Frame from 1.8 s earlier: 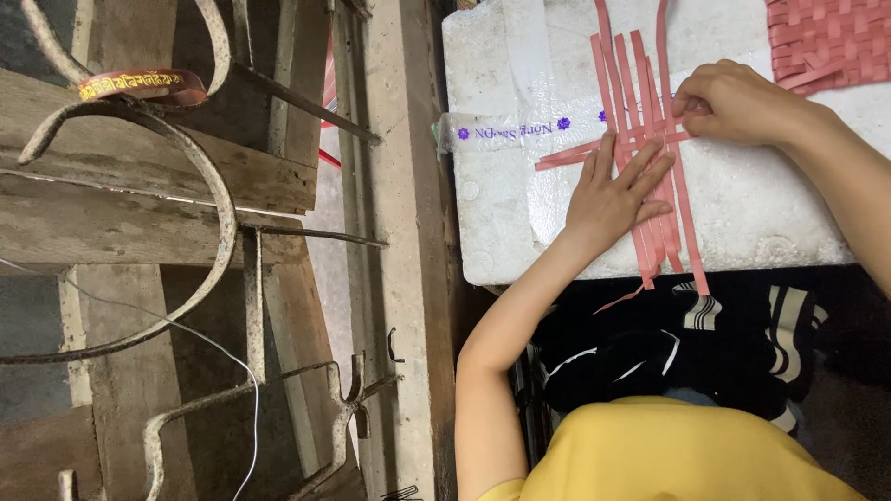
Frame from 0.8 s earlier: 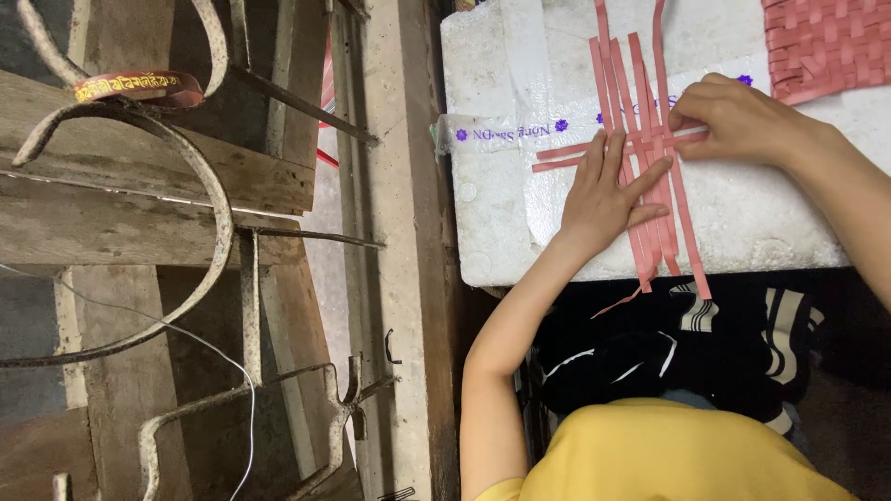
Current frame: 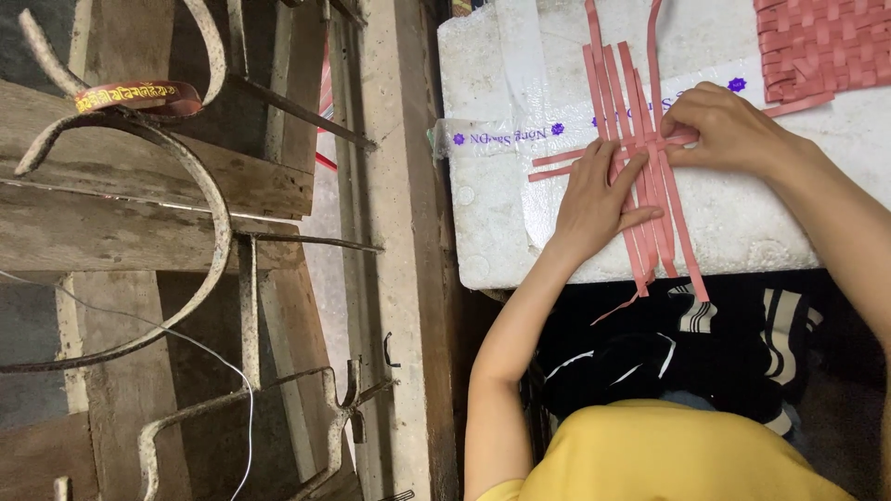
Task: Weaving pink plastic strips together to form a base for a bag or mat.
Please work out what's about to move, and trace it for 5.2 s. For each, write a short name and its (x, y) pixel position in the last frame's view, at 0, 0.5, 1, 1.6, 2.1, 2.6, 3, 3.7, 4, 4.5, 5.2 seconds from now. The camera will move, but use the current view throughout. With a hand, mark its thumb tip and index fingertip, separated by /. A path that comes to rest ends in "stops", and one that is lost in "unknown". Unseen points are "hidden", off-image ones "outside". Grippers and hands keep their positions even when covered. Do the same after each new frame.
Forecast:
left hand: (661, 211)/(643, 153) (664, 209)/(643, 153) (663, 218)/(621, 168) (593, 173)/(595, 145) (607, 162)/(600, 151) (608, 165)/(607, 147) (607, 175)/(611, 146) (630, 190)/(625, 144) (630, 191)/(629, 147) stops
right hand: (664, 155)/(666, 138) (668, 153)/(664, 135) (645, 175)/(634, 141) (640, 178)/(632, 141) (639, 181)/(631, 145) (642, 180)/(631, 143) (646, 182)/(637, 140) (645, 182)/(633, 139) (648, 183)/(637, 138) (669, 183)/(652, 144) (660, 184)/(648, 125)

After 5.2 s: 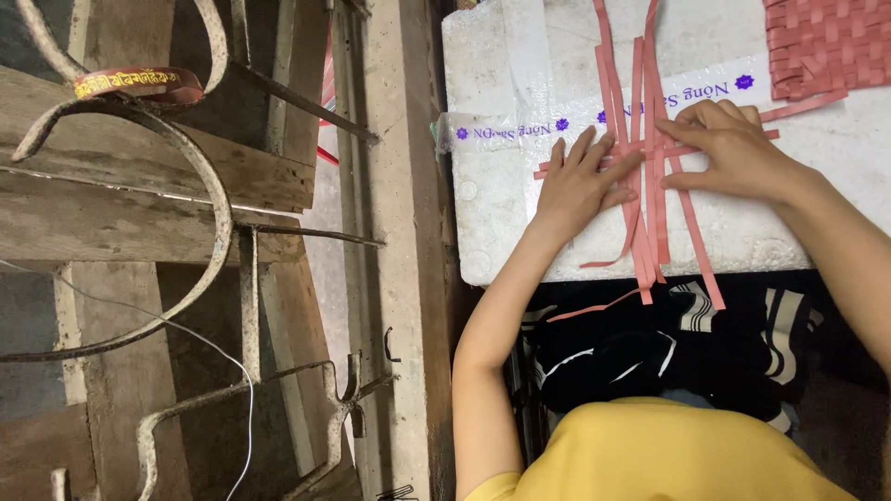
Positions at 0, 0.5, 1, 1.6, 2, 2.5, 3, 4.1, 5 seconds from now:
left hand: (636, 195)/(639, 150) (646, 198)/(633, 144) (644, 199)/(640, 146) (646, 200)/(642, 145) (649, 203)/(650, 144) (651, 197)/(654, 154) (649, 192)/(658, 156) stops
right hand: (664, 184)/(653, 123) (661, 182)/(643, 130) (658, 182)/(647, 118) (664, 200)/(661, 149) (669, 203)/(665, 158) (672, 203)/(663, 164) (668, 206)/(654, 181) (670, 194)/(657, 136) (673, 180)/(657, 111)

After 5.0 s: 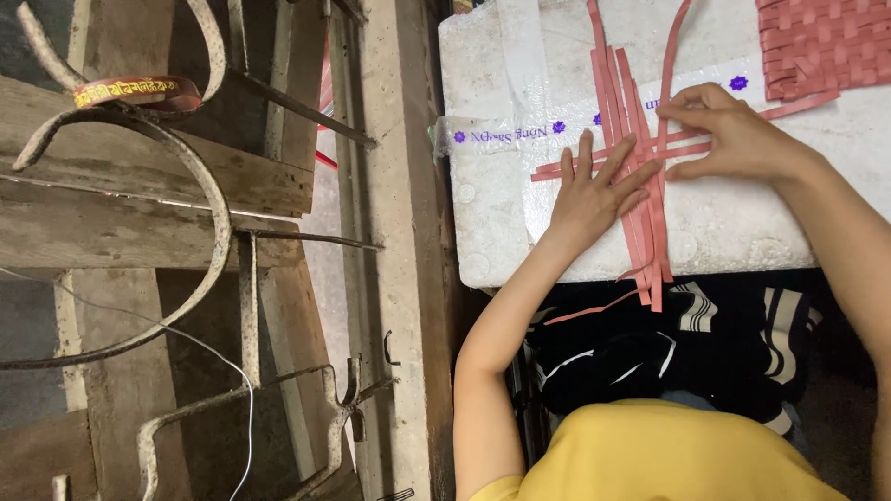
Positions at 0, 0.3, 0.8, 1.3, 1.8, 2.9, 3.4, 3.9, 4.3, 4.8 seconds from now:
left hand: (649, 197)/(658, 162) (648, 196)/(655, 162) (650, 205)/(657, 163) (654, 196)/(652, 157) (653, 193)/(630, 146) (660, 197)/(624, 155) (621, 192)/(608, 152) (622, 192)/(610, 153) (605, 168)/(611, 150) (599, 171)/(613, 155)
right hand: (670, 182)/(654, 114) (661, 196)/(648, 121) (654, 203)/(644, 125) (666, 166)/(649, 130) (660, 161)/(656, 141) (636, 177)/(646, 154) (634, 175)/(638, 148) stops

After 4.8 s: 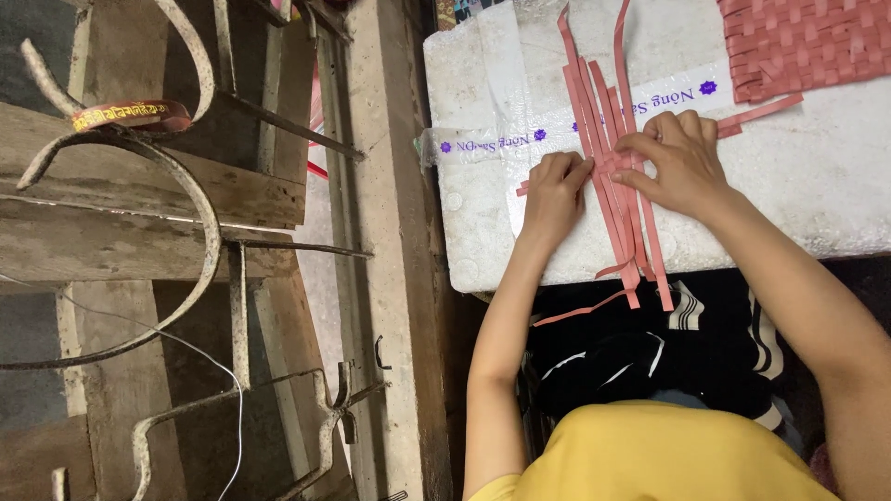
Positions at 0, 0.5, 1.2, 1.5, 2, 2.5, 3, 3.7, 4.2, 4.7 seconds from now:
left hand: (580, 176)/(592, 160) (610, 177)/(631, 137) (635, 181)/(630, 138) (638, 183)/(632, 137) (637, 183)/(634, 139) (636, 180)/(642, 146) (637, 180)/(645, 147) stops
right hand: (613, 178)/(619, 152) (615, 179)/(642, 140) (650, 176)/(632, 135) (644, 177)/(633, 131) (646, 179)/(630, 119) (628, 130)/(614, 107) (592, 87)/(595, 90) (596, 78)/(600, 92) (680, 142)/(677, 114) unknown

